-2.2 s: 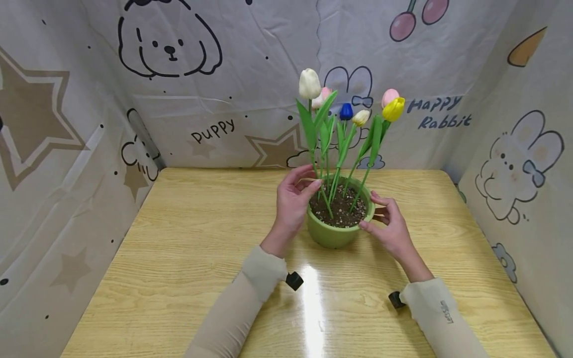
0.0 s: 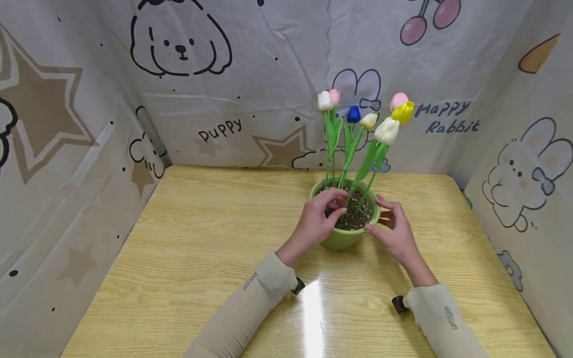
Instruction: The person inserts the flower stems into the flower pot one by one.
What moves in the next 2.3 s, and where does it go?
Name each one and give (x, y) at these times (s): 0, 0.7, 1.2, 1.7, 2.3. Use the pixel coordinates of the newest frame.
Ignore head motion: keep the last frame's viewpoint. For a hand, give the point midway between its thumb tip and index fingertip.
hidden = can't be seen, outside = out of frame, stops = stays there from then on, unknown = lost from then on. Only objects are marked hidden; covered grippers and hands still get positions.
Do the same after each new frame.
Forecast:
white tulip with green stem and leaves: (364, 169) (355, 164) (350, 166) (357, 176) (360, 178)

